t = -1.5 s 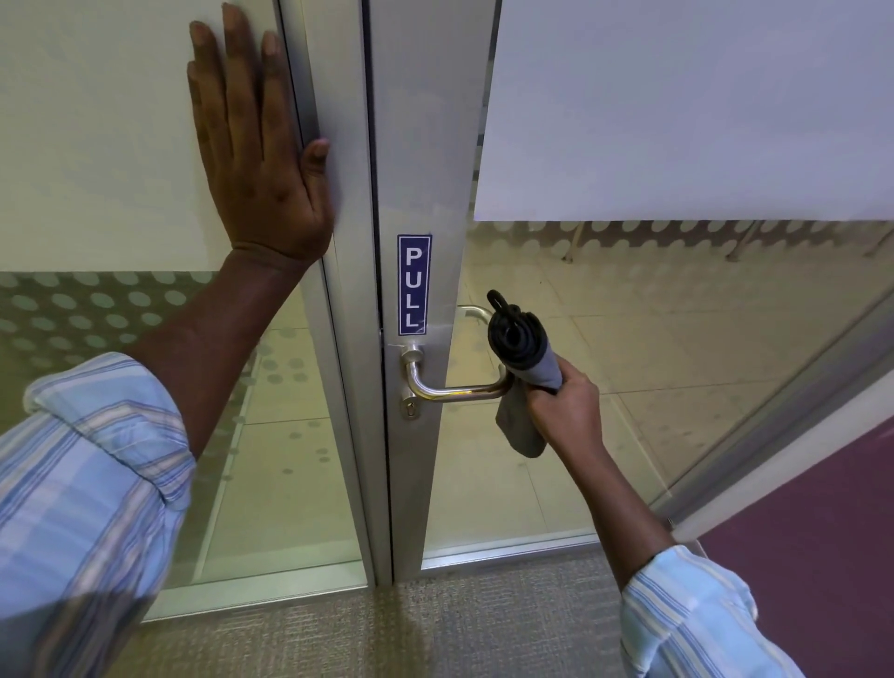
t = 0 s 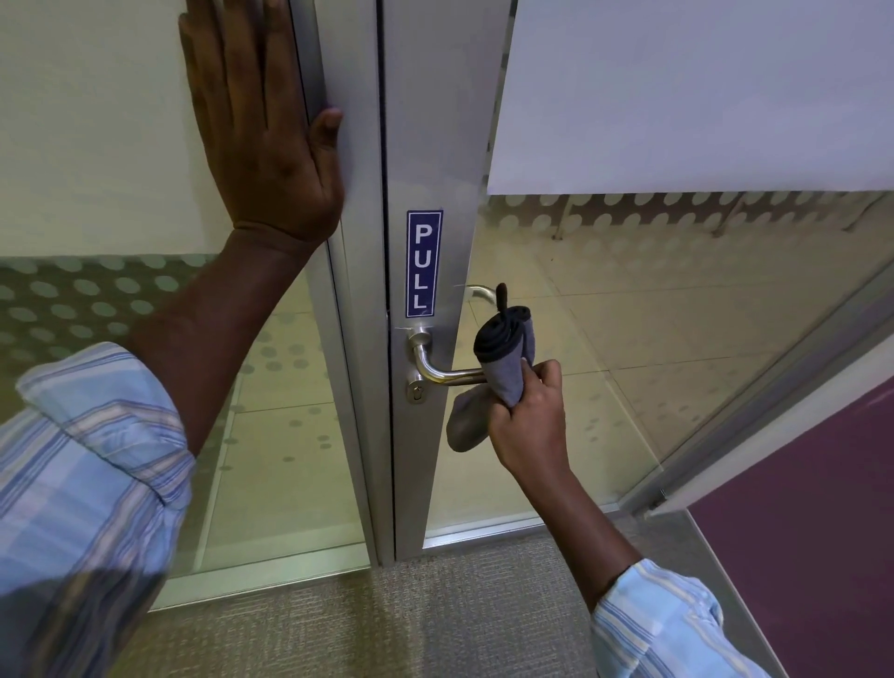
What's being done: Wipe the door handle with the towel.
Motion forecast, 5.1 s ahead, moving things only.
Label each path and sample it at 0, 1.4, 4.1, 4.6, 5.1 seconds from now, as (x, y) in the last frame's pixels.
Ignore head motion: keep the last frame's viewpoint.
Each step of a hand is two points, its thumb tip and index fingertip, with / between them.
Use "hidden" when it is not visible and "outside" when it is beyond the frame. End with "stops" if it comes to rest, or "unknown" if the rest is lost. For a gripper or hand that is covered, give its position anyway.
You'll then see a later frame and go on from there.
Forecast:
gray towel with black trim: (497, 370) (403, 375) (497, 369) (437, 371) (407, 375)
right hand: (503, 398)/(500, 377) (413, 418)/(414, 364) (497, 402)/(513, 349) (418, 408)/(448, 353) (407, 415)/(411, 357)

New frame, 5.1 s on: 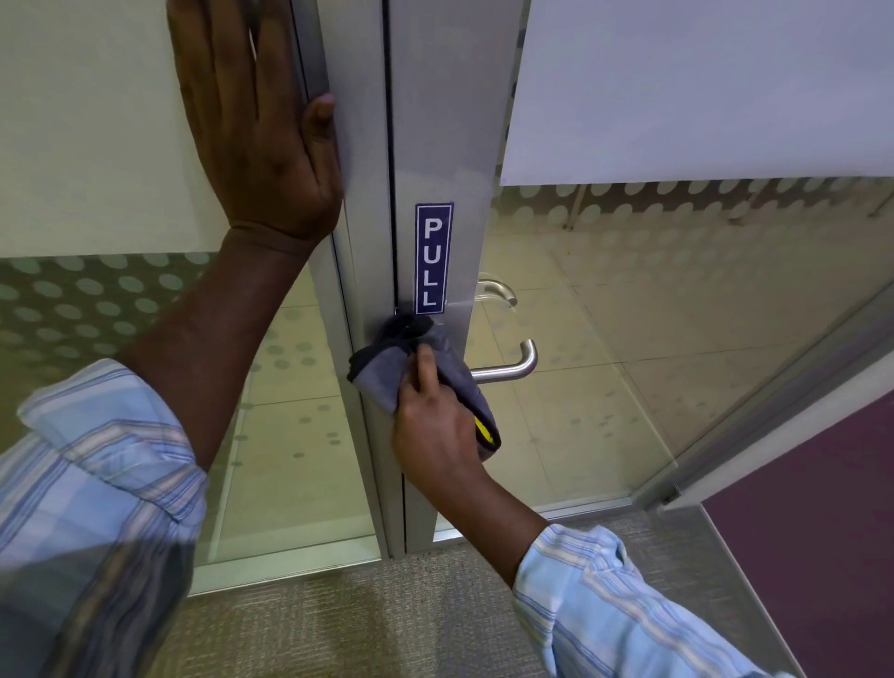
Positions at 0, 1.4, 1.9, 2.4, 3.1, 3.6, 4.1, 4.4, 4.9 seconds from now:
gray towel with black trim: (416, 375) (510, 403) (517, 386) (536, 376) (589, 367) (581, 372) (581, 398) (571, 440) (471, 628)
right hand: (417, 416)/(420, 356) (538, 433)/(492, 386) (540, 432)/(522, 358) (551, 387)/(544, 328) (612, 377)/(605, 348) (607, 369)/(606, 346) (602, 396)/(598, 371) (594, 444)/(582, 416) (523, 554)/(525, 518)

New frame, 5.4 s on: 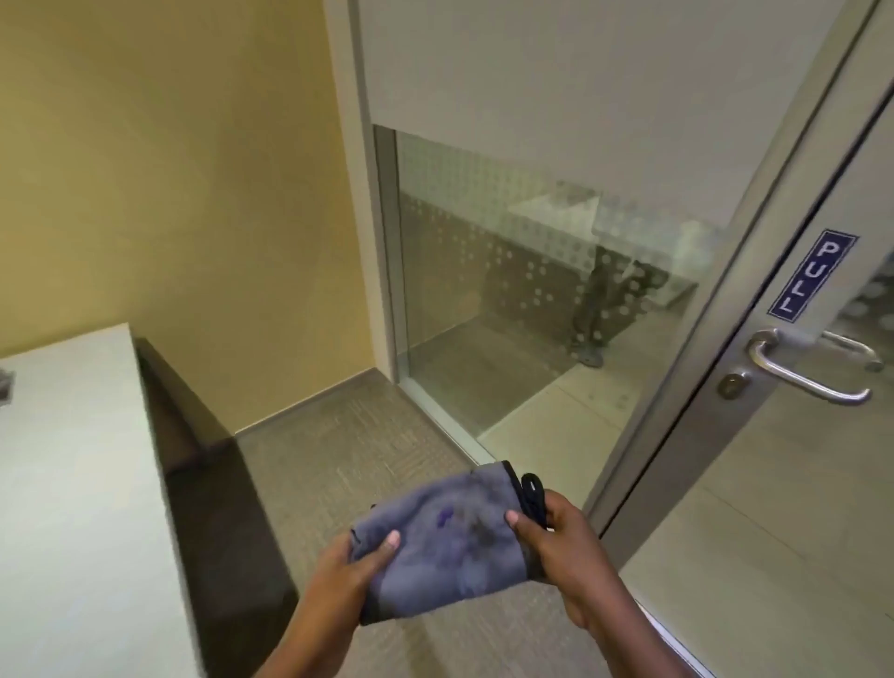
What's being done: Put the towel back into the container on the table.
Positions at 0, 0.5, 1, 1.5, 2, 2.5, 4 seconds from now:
gray towel with black trim: (444, 542) outside outside outside outside outside outside
left hand: (397, 547)/(408, 529) outside outside outside outside outside outside
right hand: (507, 518)/(506, 505) (222, 659)/(217, 630) outside outside outside outside outside

